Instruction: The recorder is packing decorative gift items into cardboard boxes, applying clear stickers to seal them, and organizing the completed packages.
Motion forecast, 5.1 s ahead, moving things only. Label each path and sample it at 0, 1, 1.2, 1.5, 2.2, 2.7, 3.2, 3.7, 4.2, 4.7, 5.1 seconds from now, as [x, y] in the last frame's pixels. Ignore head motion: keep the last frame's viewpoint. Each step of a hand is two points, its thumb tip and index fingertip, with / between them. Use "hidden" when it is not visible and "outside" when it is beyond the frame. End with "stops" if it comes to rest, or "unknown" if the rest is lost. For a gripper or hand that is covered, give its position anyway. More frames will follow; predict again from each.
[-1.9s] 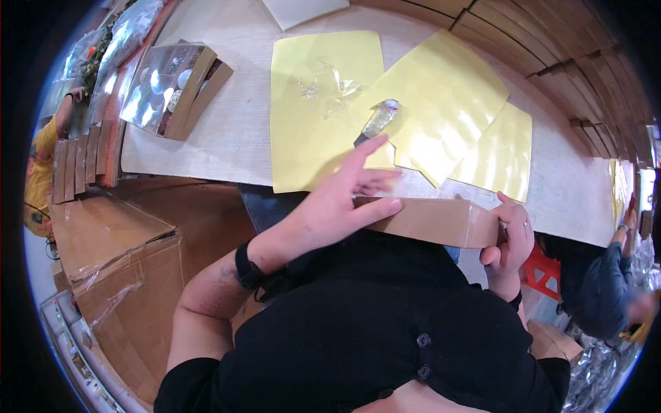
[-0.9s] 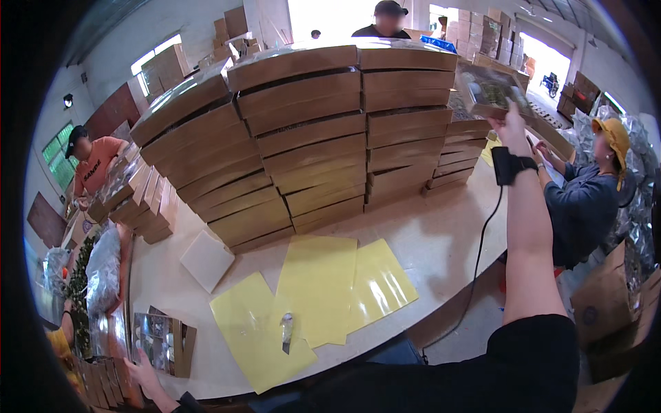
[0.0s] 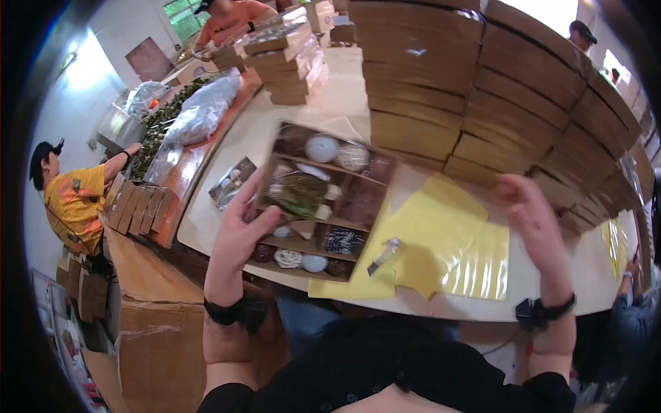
cardboard ornament box with clear lid: [320, 201] [391, 322] stops
tape-wrapped utility blade: [384, 256] [384, 256] [387, 253] [436, 228] [438, 256] [438, 251] [436, 246] [434, 251] [430, 238] stops
yellow sticker backing sheet: [432, 235] [432, 235] [432, 235] [431, 231] [436, 245] [432, 253] stops
clear round sticker: hidden hidden hidden hidden hidden hidden [429, 199] [411, 206] [412, 190] [413, 174] [424, 178]
left hand: [277, 209]/[268, 166] [392, 307]/[407, 305] [389, 302]/[409, 303] [397, 297]/[418, 277] [404, 282]/[416, 271] [408, 265]/[430, 234] [409, 258]/[431, 223] [409, 253]/[427, 219] [418, 252]/[441, 211] [408, 240]/[429, 201] [410, 246]/[433, 207]
right hand: [528, 208]/[526, 175] [403, 262]/[396, 248] [394, 255]/[389, 243] [445, 232]/[440, 228] [447, 262]/[443, 258] [445, 256]/[442, 252] [444, 251]/[442, 247] [442, 254]/[440, 249] [434, 243]/[434, 239] [434, 246]/[435, 240] [430, 249]/[432, 243]

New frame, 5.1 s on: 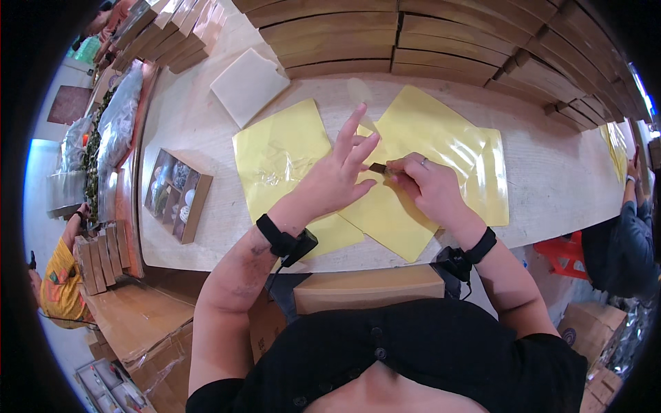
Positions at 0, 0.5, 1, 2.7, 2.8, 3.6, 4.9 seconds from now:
cardboard ornament box with clear lid: [369, 289] [369, 289] [369, 289] [375, 290] [376, 289] [402, 281] [380, 304]
tape-wrapped utility blade: [385, 169] [407, 170] stops
yellow sticker backing sheet: [403, 188] [411, 166] stops
clear round sticker: [358, 91] [293, 145] [208, 239] hidden [210, 207] [278, 189] [234, 172]
left hand: [368, 180]/[380, 129] [269, 147]/[188, 90] [321, 319]/[215, 291] [299, 285]/[188, 243] [304, 290]/[205, 218] [352, 270]/[290, 202] [359, 338]/[288, 207]
right hand: [396, 178]/[395, 169] [389, 203]/[389, 133] [423, 212]/[427, 204] [429, 325]/[441, 258] [434, 328]/[446, 261] [440, 323]/[452, 258] [400, 322]/[412, 285]

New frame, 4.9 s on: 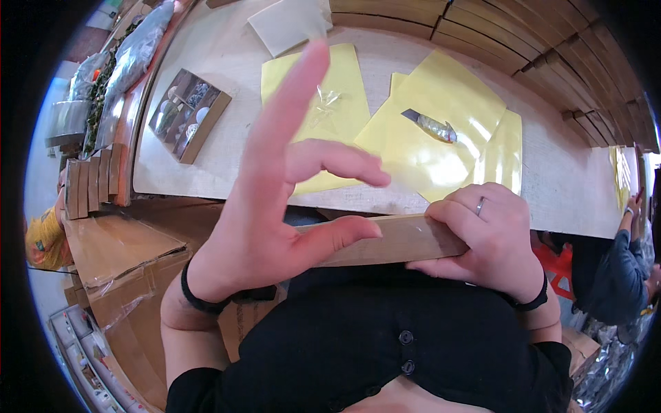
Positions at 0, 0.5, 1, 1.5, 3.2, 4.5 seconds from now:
cardboard ornament box with clear lid: [398, 240] [410, 242] [397, 195] [431, 232] hidden hidden
cardboard ornament box with clear lid: [189, 115] [189, 115] [189, 115] [189, 115] [189, 115] [183, 149]
clear round sticker: [310, 26] [405, 92] [311, 80] [429, 129] hidden hidden
left hand: [384, 259]/[347, 79] [402, 215]/[386, 116] [322, 268]/[326, 127] [388, 238]/[390, 155] [175, 139]/[162, 148] [169, 183]/[181, 183]
right hand: [416, 265]/[438, 219] [409, 263]/[432, 221] [474, 245]/[486, 183] [459, 274]/[485, 198] unknown

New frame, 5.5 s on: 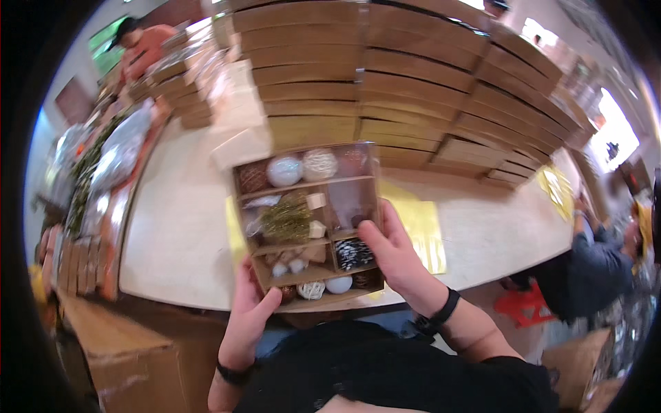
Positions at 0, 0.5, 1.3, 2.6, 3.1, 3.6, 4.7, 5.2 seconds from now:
cardboard ornament box with clear lid: [310, 227] [322, 333] [340, 321] stops
tape-wrapped utility blade: [360, 238] [360, 238] [361, 231] [369, 244] [370, 249] [370, 246] [365, 238] [359, 230]
yellow sticker backing sheet: [398, 212] [398, 212] [346, 236] [356, 238] [359, 239] [360, 239] [361, 244] [356, 249]
clear round sticker: hidden hidden hidden [344, 219] [356, 230] [353, 218] [344, 192] [345, 173]
left hand: [272, 289]/[248, 245] [303, 343]/[295, 321] [328, 289]/[328, 273] [342, 270]/[346, 221] [345, 272]/[359, 236] [338, 268]/[351, 227] [343, 249]/[352, 217] [346, 238]/[362, 204]
right hand: [357, 230]/[356, 203] [354, 351]/[334, 317] [375, 232]/[368, 226] [384, 249]/[372, 241] [384, 254]/[370, 246] [384, 249]/[370, 242] [378, 242]/[369, 235] [368, 235]/[363, 229]

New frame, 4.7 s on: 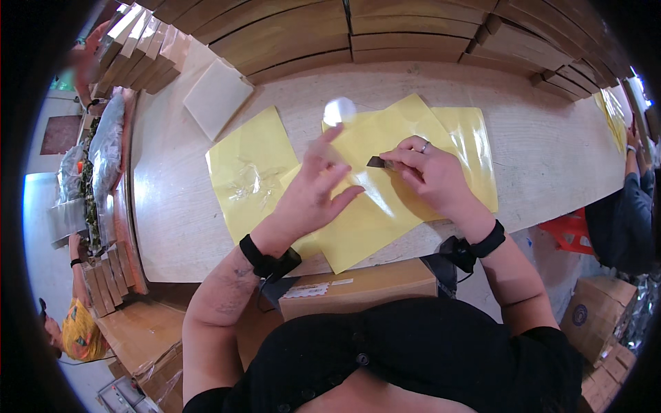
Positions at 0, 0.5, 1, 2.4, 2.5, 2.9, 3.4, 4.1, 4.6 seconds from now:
cardboard ornament box with clear lid: [357, 289] [357, 289] [357, 289] [357, 288] [359, 287] [346, 279] [380, 291] [376, 295] [353, 304]
tape-wrapped utility blade: [384, 163] [375, 153] [379, 157] [343, 202] stops
yellow sticker backing sheet: [374, 184] [371, 184] [362, 192] stops
clear round sticker: [339, 110] [338, 81] hidden [218, 270] [218, 270] [215, 263] [136, 288] [233, 189] [215, 175]
clear round sticker: hidden hidden hidden [236, 232] [235, 232] [224, 228] [189, 250] [297, 251] [273, 224]
left hand: [355, 185]/[353, 150] [359, 166]/[368, 124] [286, 146]/[237, 101] [332, 310]/[216, 281] [331, 309]/[216, 280] [332, 300]/[221, 269] [277, 322]/[138, 289] [274, 327]/[259, 172] [300, 316]/[237, 177]
right hand: [402, 168]/[388, 158] [388, 159]/[380, 150] [385, 173]/[380, 148] [371, 286]/[374, 270] [372, 286]/[376, 267] [368, 299]/[362, 262] [416, 308]/[423, 254] [416, 309]/[421, 257] [420, 322]/[420, 257]

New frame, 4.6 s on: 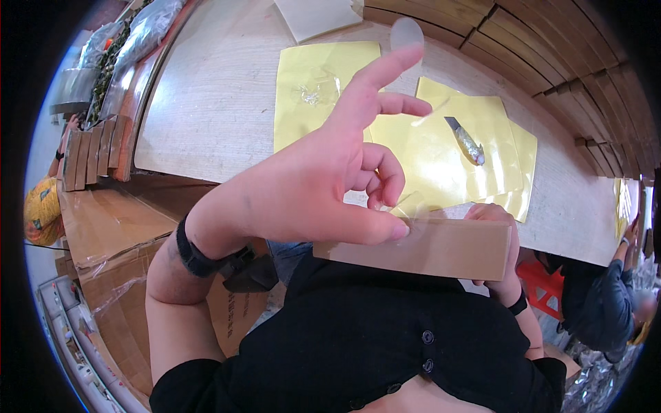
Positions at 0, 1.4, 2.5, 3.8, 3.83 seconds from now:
cardboard ornament box with clear lid: [411, 247] [432, 205] [410, 245] stops
clear round sticker: [432, 112] hidden [458, 153] [432, 186] [432, 186]
left hand: [387, 230]/[405, 56] [375, 257]/[273, 129] [399, 155]/[375, 75] [410, 186]/[403, 89] [410, 187]/[403, 90]
right hand: [457, 289]/[474, 227] [469, 252]/[471, 200] [465, 144]/[462, 141] [439, 181]/[441, 174] [438, 180]/[441, 174]

